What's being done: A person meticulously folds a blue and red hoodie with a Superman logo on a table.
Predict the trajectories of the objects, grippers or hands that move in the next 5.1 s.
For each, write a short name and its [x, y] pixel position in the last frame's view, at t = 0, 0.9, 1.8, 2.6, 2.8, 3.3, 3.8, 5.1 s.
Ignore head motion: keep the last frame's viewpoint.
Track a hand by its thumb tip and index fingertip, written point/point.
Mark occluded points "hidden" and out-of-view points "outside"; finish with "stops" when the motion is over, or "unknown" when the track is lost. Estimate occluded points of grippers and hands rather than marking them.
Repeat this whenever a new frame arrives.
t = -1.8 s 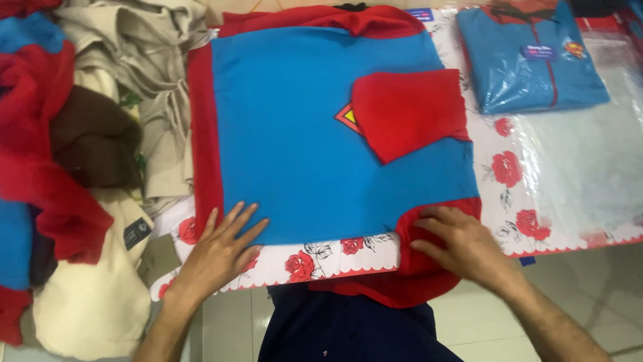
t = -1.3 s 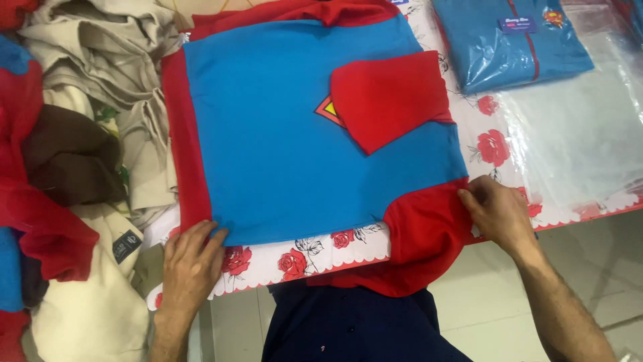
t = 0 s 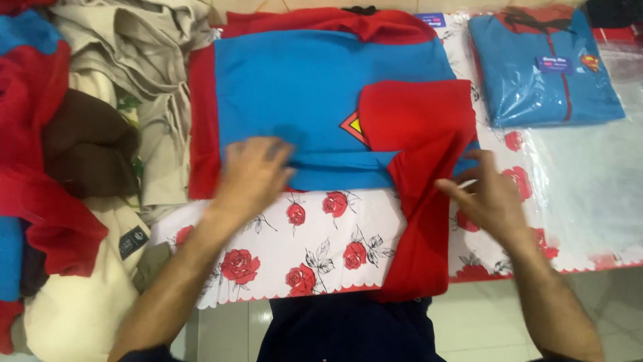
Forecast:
left hand: [289, 169]/[291, 147] [379, 134]/[379, 121] [399, 146]/[400, 126] [393, 151]/[389, 119] [392, 181]/[389, 146] [379, 167]/[397, 157] [402, 185]/[394, 155] [396, 140]/[402, 128]
right hand: [438, 183]/[466, 160] [454, 155]/[451, 139] [455, 156]/[454, 133] [458, 142]/[486, 133] [430, 177]/[443, 186] [446, 170]/[449, 163] [438, 184]/[473, 155] [458, 143]/[477, 132]

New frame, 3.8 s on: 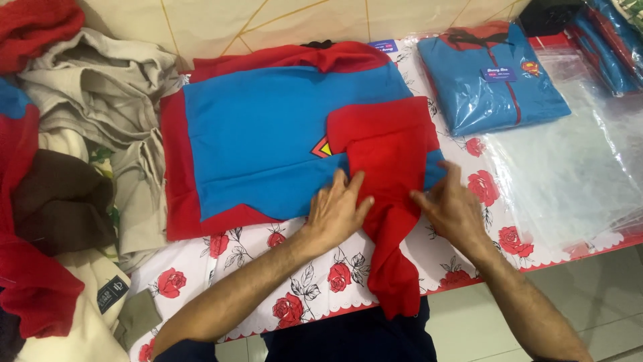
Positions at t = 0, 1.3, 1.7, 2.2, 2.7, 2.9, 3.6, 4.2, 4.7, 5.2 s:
left hand: [374, 201]/[364, 173] [363, 160]/[367, 148] [368, 127]/[358, 101] [357, 134]/[354, 105] [367, 143]/[359, 109] [370, 138]/[360, 107] [378, 160]/[371, 119] [371, 136]/[367, 111] [373, 134]/[368, 114] [372, 151]/[363, 126]
right hand: [408, 196]/[436, 165] [420, 156]/[436, 143] [411, 105]/[411, 94] [407, 144]/[405, 104] [410, 147]/[410, 100] [410, 142]/[414, 104] [400, 160]/[394, 136] [405, 130]/[411, 115] [391, 126]/[401, 114] [404, 149]/[414, 152]

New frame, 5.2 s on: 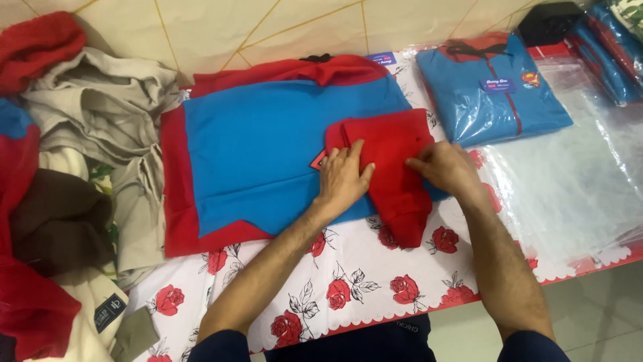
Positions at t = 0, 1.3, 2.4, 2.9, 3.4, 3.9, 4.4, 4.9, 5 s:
left hand: [372, 166]/[362, 141] [370, 121]/[362, 110] [369, 134]/[373, 108] [351, 112]/[343, 72] [346, 178]/[343, 172] [343, 188]/[337, 180] [343, 196]/[338, 187] [329, 197]/[319, 184] [310, 198]/[302, 186]
right hand: [404, 163]/[414, 166] [369, 124]/[368, 108] [388, 133]/[404, 116] [377, 104]/[376, 69] [445, 171]/[444, 166] [454, 185]/[450, 186] [449, 180]/[447, 187] [441, 181]/[452, 173] [423, 173]/[432, 165]

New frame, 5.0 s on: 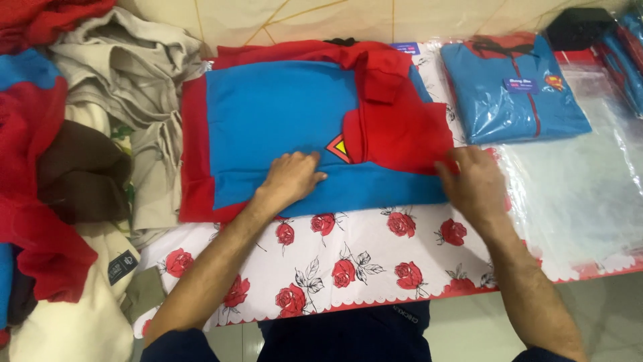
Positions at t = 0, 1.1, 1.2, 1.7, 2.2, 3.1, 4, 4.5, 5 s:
left hand: [323, 177]/[315, 165] [208, 190]/[209, 183] [208, 187]/[210, 183] [210, 186]/[204, 185] [236, 191]/[234, 178] [248, 204]/[232, 176] [289, 204]/[287, 172] [350, 192]/[349, 161] [354, 207]/[353, 167]
right hand: [438, 162]/[448, 154] [330, 183]/[324, 167] [307, 195]/[302, 174] [250, 177]/[251, 176] [239, 203]/[234, 195] [308, 215]/[302, 181] [348, 199]/[350, 165] [343, 185]/[343, 158] [380, 188]/[378, 159]

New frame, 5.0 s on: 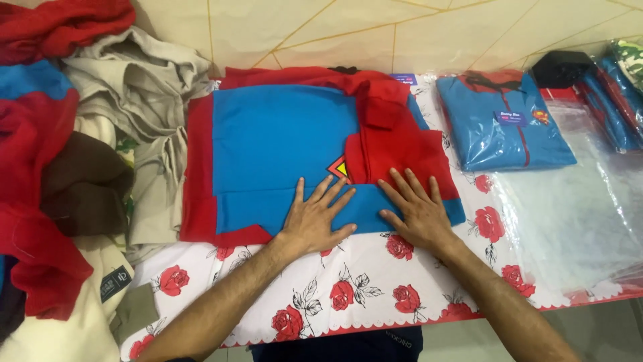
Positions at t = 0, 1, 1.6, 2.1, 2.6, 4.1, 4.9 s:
left hand: [355, 228]/[354, 188] [362, 189]/[358, 193] [349, 193]/[341, 191] [355, 197]/[348, 194] [355, 200]/[347, 192] [305, 201]/[294, 197] [240, 206]/[233, 199]
right hand: [380, 210]/[378, 182] [458, 202]/[456, 201] [461, 207]/[458, 209] [457, 201]/[456, 208] [455, 204]/[454, 209] [344, 212]/[340, 193] [316, 228]/[308, 192]

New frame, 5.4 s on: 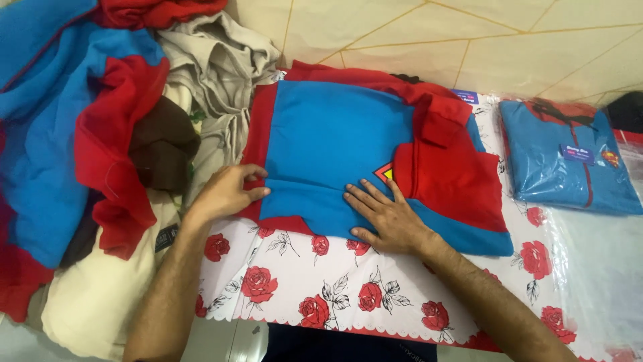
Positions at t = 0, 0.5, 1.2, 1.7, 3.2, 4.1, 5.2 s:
left hand: [267, 192]/[268, 177] [273, 190]/[270, 172] [307, 213]/[300, 185] [315, 216]/[305, 181] [448, 190]/[451, 165] [438, 95]/[441, 88] [292, 190]/[313, 178]
right hand: [350, 230]/[343, 197] [278, 241]/[274, 203] [334, 243]/[323, 212] [383, 251]/[372, 222] [445, 184]/[451, 166] [451, 181]/[462, 165] [497, 224]/[489, 211]

